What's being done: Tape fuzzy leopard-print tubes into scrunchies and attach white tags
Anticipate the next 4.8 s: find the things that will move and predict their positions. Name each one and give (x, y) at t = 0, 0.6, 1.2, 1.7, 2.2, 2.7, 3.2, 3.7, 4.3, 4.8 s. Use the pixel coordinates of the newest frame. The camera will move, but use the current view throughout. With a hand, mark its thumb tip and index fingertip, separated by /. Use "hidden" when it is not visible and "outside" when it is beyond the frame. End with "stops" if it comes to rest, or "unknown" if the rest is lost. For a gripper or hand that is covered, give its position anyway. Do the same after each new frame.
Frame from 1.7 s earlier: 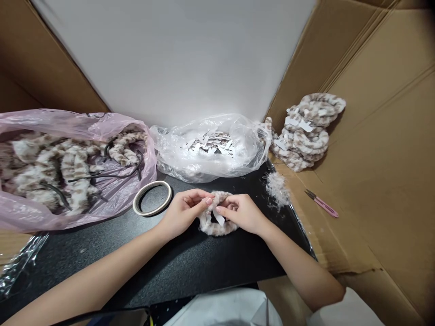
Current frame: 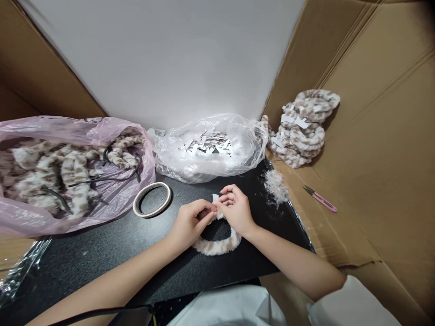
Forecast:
fuzzy leopard-print scrunchie with white tag: (217, 233) (217, 233) (214, 235) (213, 236) (210, 240) (210, 233) (219, 231) (220, 231) (218, 231) (216, 229)
left hand: (214, 212)/(216, 215) (214, 213)/(217, 215) (214, 212)/(210, 219) (215, 213)/(202, 209) (214, 214)/(203, 212) (214, 213)/(205, 210) (213, 221)/(215, 228) (213, 226)/(217, 235) (213, 223)/(220, 224) (211, 214)/(212, 218)
right hand: (214, 203)/(222, 195) (215, 204)/(222, 194) (212, 210)/(221, 200) (217, 214)/(216, 213) (215, 214)/(215, 216) (224, 203)/(224, 197) (216, 207)/(215, 208) (214, 215)/(221, 199) (220, 208)/(220, 208) (217, 212)/(227, 209)

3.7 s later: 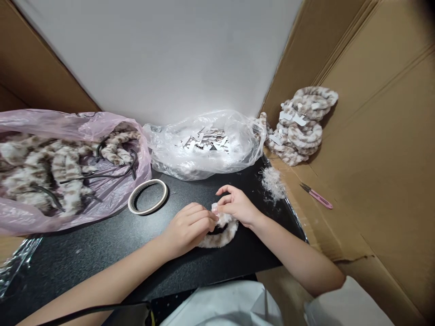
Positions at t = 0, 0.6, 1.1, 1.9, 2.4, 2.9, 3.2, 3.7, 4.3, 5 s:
fuzzy leopard-print scrunchie with white tag: (217, 228) (215, 228) (213, 226) (212, 223) (213, 223) (208, 229) (210, 226) (214, 230) (211, 232) (211, 235)
left hand: (210, 223)/(213, 232) (210, 220)/(217, 221) (208, 211)/(209, 215) (207, 208)/(212, 209) (209, 212)/(213, 208) (213, 212)/(207, 216) (214, 211)/(207, 220) (211, 216)/(210, 220) (212, 204)/(205, 212) (212, 207)/(206, 215)
right hand: (211, 212)/(219, 196) (218, 205)/(217, 205) (214, 209)/(224, 206) (214, 210)/(218, 197) (210, 220)/(214, 205) (210, 213)/(211, 211) (215, 207)/(211, 207) (211, 219)/(215, 221) (213, 209)/(213, 212) (211, 213)/(214, 216)

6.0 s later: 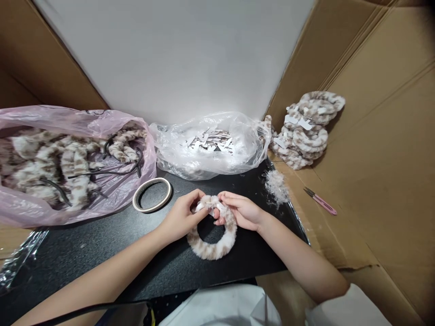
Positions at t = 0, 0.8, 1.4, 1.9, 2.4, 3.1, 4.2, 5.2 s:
fuzzy leopard-print scrunchie with white tag: (212, 227) (212, 216) (216, 211) (212, 215) (212, 217) (213, 224) (216, 214) (207, 230)
left hand: (211, 208)/(208, 206) (204, 198)/(201, 194) (204, 197)/(203, 201) (205, 206)/(204, 199) (210, 208)/(210, 200) (209, 211)/(213, 209) unknown
right hand: (218, 196)/(221, 201) (220, 203)/(224, 196) (221, 197)/(225, 196) (221, 201)/(224, 208) (223, 198)/(228, 209) (222, 197)/(227, 209) (223, 197)/(223, 204) (228, 191)/(216, 220)

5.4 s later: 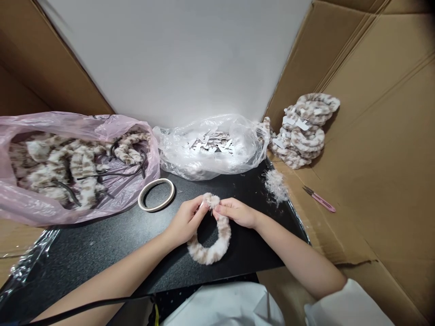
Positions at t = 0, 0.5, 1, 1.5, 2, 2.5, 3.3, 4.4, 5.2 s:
fuzzy leopard-print scrunchie with white tag: (209, 229) (216, 220) (372, 38) (310, 104) (317, 104) stops
fuzzy leopard-print tube with black elastic: hidden hidden hidden hidden hidden (102, 166) (150, 137) (160, 151) (179, 186)
left hand: (211, 203)/(211, 214) (208, 201)/(210, 211) (208, 205)/(206, 210) (203, 202)/(203, 208) (165, 210)/(164, 204) (129, 160)/(120, 165) (106, 76)/(110, 122) (48, 106)/(49, 135) (204, 177)/(204, 192)
right hand: (214, 207)/(217, 220) (223, 191)/(219, 209) (345, 62)/(337, 63) (320, 102)/(320, 95) (244, 181)/(238, 175) (218, 202)/(212, 203) (199, 167)/(201, 142) (213, 184)/(208, 170) (205, 173)/(205, 173)

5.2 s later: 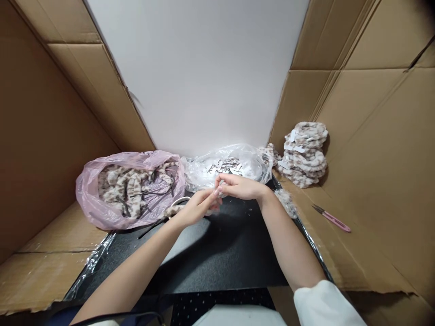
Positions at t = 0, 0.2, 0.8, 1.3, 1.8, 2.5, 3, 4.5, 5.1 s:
fuzzy leopard-print tube with black elastic: (200, 199) (219, 187) (239, 184) (234, 201) (228, 200) (229, 223) (212, 198) (208, 195) (208, 199)
left hand: (218, 192)/(219, 206) (210, 191)/(203, 205) (187, 194)/(178, 206) (187, 216)/(179, 224) (175, 219)/(167, 226) (237, 204)/(241, 212) (213, 181)/(215, 194) (212, 172)/(210, 183) (213, 174)/(212, 186)
right hand: (219, 189)/(219, 189) (249, 162)/(252, 159) (284, 158)/(284, 155) (267, 168)/(266, 168) (261, 171)/(260, 172) (237, 186)/(235, 185) (230, 180)/(232, 189) (212, 172)/(216, 170) (209, 180)/(213, 176)

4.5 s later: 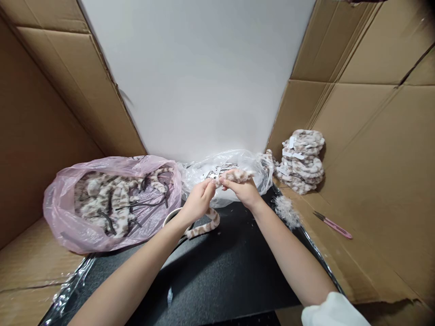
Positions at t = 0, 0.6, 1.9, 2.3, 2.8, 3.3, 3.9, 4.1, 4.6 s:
right hand: (218, 180)/(220, 178) (213, 189)/(217, 184) (215, 189)/(217, 187) (216, 193)/(217, 186) (219, 187)/(217, 185) (217, 191)/(216, 186) (223, 185)/(223, 182) (218, 189)/(219, 185) (219, 187)/(218, 185)

